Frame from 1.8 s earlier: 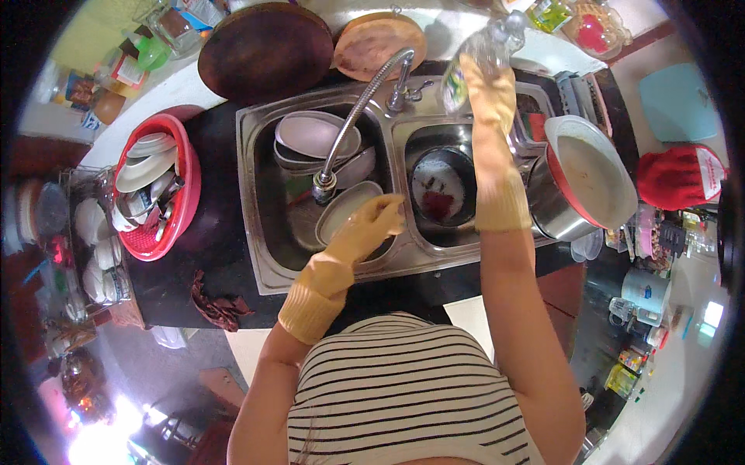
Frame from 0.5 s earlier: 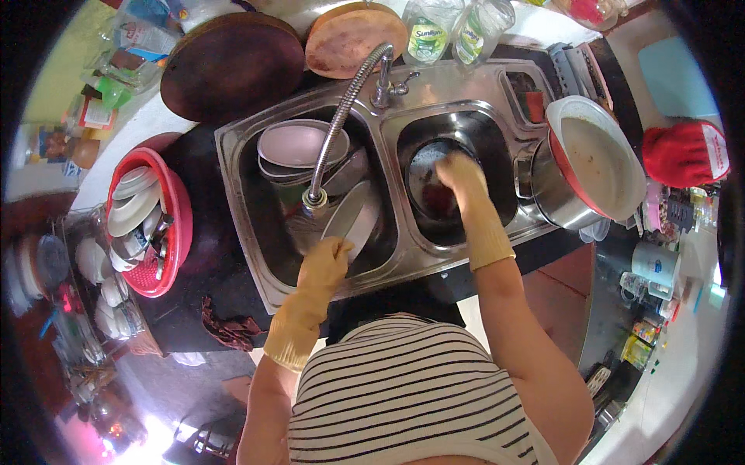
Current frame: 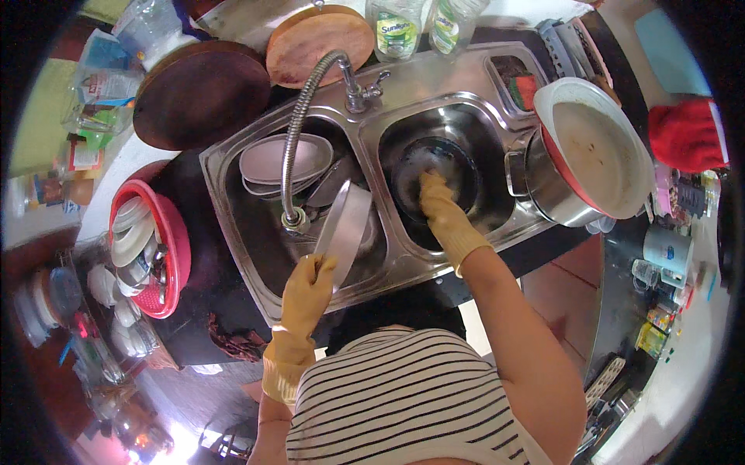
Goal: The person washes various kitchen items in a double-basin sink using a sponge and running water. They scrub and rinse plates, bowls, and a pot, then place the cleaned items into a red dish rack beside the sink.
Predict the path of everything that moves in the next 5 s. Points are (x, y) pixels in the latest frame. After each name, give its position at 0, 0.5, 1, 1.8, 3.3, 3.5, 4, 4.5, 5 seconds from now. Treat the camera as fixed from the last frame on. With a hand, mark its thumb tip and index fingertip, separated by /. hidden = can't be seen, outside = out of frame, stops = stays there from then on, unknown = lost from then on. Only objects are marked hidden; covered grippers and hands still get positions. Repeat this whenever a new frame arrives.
oval metal baking pan: (342, 232) (348, 217) (336, 251) (421, 170) (422, 175) (381, 205) (334, 235) (350, 223) (351, 220)
red scrubbing sponge: (430, 182) (430, 169) (438, 175) (467, 196) (476, 225) (409, 249) (356, 238) (331, 233) hidden
left hand: (331, 263)/(325, 260) (318, 245)/(321, 246) (309, 265)/(316, 273) (399, 175)/(399, 169) (397, 219)/(398, 196) (363, 227)/(363, 202) (323, 231)/(324, 225) (328, 233)/(326, 222) (319, 224)/(321, 217)
right hand: (423, 185)/(424, 169) (414, 195)/(410, 168) (430, 176)/(431, 167) (414, 198)/(407, 178) (456, 169)/(448, 157) (400, 188)/(394, 178) (327, 217)/(333, 219) (333, 257)/(336, 239) (337, 246)/(336, 231)

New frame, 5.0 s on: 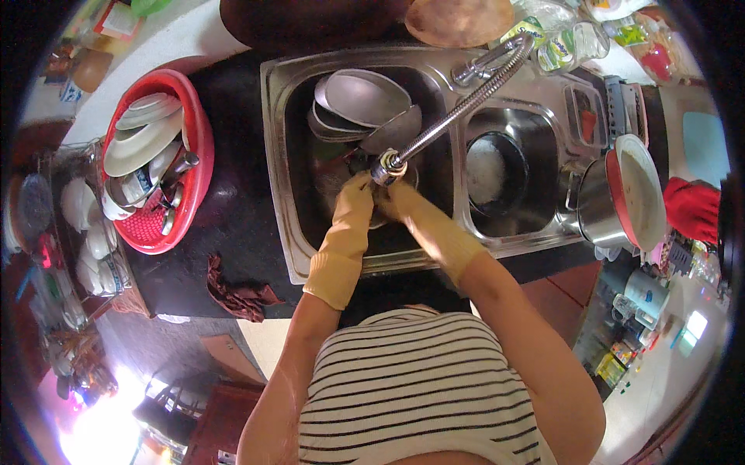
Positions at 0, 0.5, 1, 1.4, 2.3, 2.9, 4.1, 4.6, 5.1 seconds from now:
oval metal baking pan: (393, 186) (395, 188) (341, 178) (344, 206) (356, 229) (378, 217) stops
red scrubbing sponge: hidden hidden hidden (353, 174) hidden hidden (403, 197) (399, 178) (395, 161)
metal wire whisk: (332, 183) hidden hidden hidden hidden hidden (324, 186) (390, 197) (376, 197)
left hand: (363, 183)/(362, 176) (373, 174)/(366, 171) (355, 190)/(331, 185) (341, 193)/(330, 178) (339, 209)/(338, 203) (344, 201)/(345, 190) (357, 198)/(361, 203) (384, 225)/(374, 218) (393, 208)/(390, 215)
right hand: (366, 210)/(366, 195) (375, 214)/(370, 201) (347, 216)/(338, 201) (359, 186)/(357, 182) (400, 220)/(396, 213) (391, 200)/(390, 196) (398, 195)/(397, 185) (388, 157)/(388, 142) (389, 159)/(392, 161)

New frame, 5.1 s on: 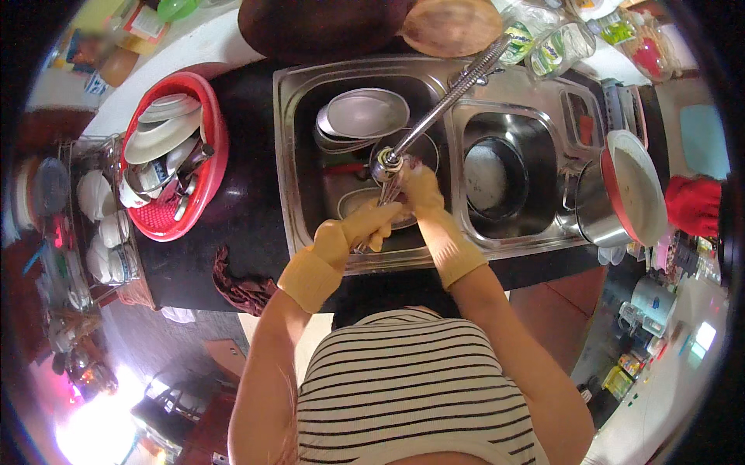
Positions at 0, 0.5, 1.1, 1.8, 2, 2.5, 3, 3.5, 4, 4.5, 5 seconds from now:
red scrubbing sponge: (407, 166) (410, 162) (415, 163) (402, 179) (396, 201) (399, 211) (399, 190) (379, 187) (407, 178) (410, 165) (405, 195)
metal wire whisk: (385, 198) (399, 198) (389, 192) (381, 185) (390, 177) (399, 185) (373, 188) (372, 195) (379, 189) (377, 190) (366, 187)
left hand: (401, 209)/(399, 216) (395, 223)/(385, 220) (397, 212)/(390, 214) (381, 209)/(378, 200) (381, 208)/(379, 198) (385, 218)/(379, 208) (378, 218)/(370, 218) (367, 219)/(360, 209) (363, 221)/(360, 208) (372, 218)/(369, 213) (365, 216)/(361, 209)
right hand: (401, 163)/(404, 167) (402, 175)/(411, 162) (417, 167)/(407, 161) (395, 165)/(394, 162) (393, 178)/(383, 173) (390, 186)/(374, 181) (397, 176)/(394, 172) (390, 177)/(390, 170) (394, 172)/(393, 165) (397, 173)/(393, 162) (401, 184)/(400, 180)

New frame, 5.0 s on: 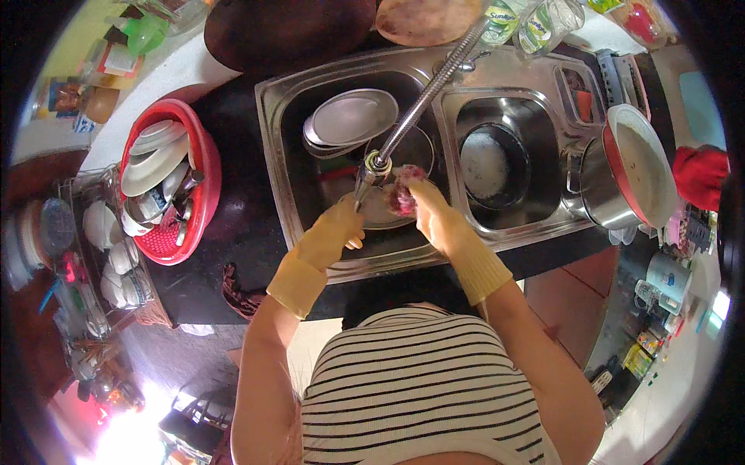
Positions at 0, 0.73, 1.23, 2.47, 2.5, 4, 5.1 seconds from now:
red scrubbing sponge: (403, 193) (402, 171) (395, 212) (469, 154) (473, 161) (393, 173) (404, 140)
metal wire whisk: (363, 188) (381, 198) (384, 196) (366, 203) stops
mesh strainer with red handle: (402, 155) (402, 155) (402, 155) (397, 166) (400, 168) (383, 205) (356, 219)
left hand: (365, 217)/(361, 210) (382, 232)/(376, 239) (369, 224)/(363, 218) (353, 181)/(349, 178) (352, 184)/(348, 181) (367, 244)/(364, 240) (326, 262)/(318, 268)
right hand: (398, 182)/(397, 178) (399, 156)/(378, 158) (392, 203)/(386, 201) (459, 162)/(462, 155) (463, 161)/(462, 155) (383, 172)/(384, 163) (405, 126)/(409, 124)

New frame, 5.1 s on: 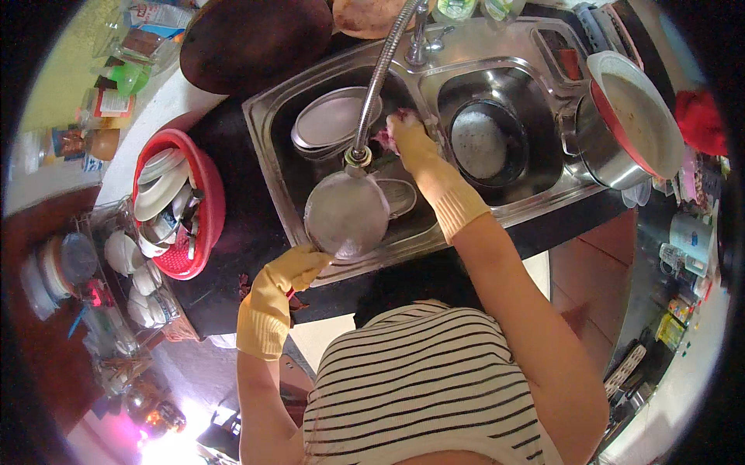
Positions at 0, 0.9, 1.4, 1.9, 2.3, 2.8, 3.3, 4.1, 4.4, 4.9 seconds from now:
red scrubbing sponge: (393, 133) (376, 174) (391, 176) (381, 169) (390, 191) (369, 177) (361, 188) (355, 191) (349, 182) (376, 204)
mesh strainer with red handle: (347, 215) (366, 182) (377, 196) (359, 192) (350, 197) (360, 211) (361, 200) (391, 183) (386, 186) (379, 188)
left hand: (330, 262)/(323, 269) (382, 223)/(376, 229) (370, 216)/(367, 242) (339, 212)/(340, 244) (333, 220)/(330, 256) (350, 250)/(340, 256) (346, 229)/(336, 216) (380, 218)/(382, 240) (376, 230)/(374, 237) (375, 218)/(383, 241)
right hand: (391, 119)/(395, 116) (366, 169)/(369, 170) (378, 171)/(376, 168) (368, 171)/(371, 168) (376, 157)/(378, 168) (358, 155)/(355, 165) (365, 188)/(363, 180) (354, 198)/(351, 188) (351, 188)/(353, 175) (377, 218)/(374, 213)

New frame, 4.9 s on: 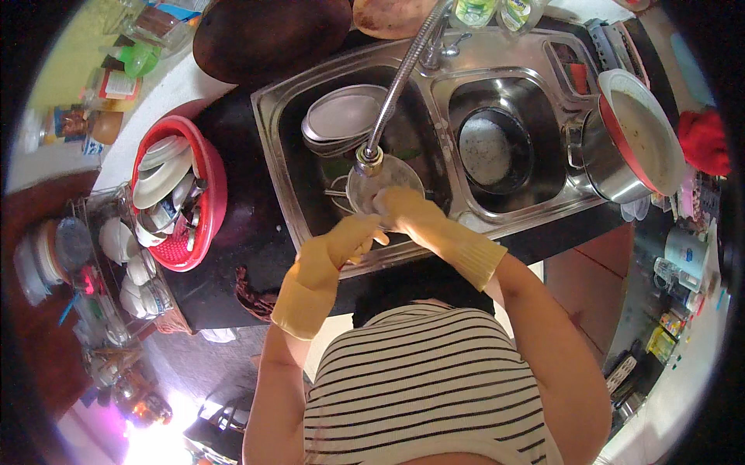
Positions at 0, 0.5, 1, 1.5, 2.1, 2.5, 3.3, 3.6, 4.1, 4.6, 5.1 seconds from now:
red scrubbing sponge: (378, 205) (371, 207) (362, 199) (353, 190) (371, 212) (397, 215) (388, 187) (404, 184) (438, 219) (430, 202) (422, 188)
mesh strainer with red handle: (385, 188) (384, 188) (379, 190) (384, 185) (381, 185) (393, 185) (395, 148) (392, 143) (356, 207) (377, 208) (383, 216)
left hand: (379, 218)/(384, 242) (376, 213)/(383, 242) (372, 211)/(378, 239) (377, 222)/(376, 236) (369, 216)/(379, 235) (361, 197)/(375, 221) (375, 180)/(367, 173) (395, 162)/(401, 166) (386, 214)/(386, 216) (407, 222)/(406, 219) (420, 233)/(419, 227)
right hand: (379, 219)/(376, 213) (363, 177)/(365, 179) (376, 182)/(374, 178) (355, 179)/(350, 180) (359, 197)/(358, 198) (392, 211)/(396, 208) (383, 192)/(394, 185) (407, 194)/(410, 183) (428, 193)/(434, 202) (385, 168)/(387, 160) (381, 167)/(381, 160)

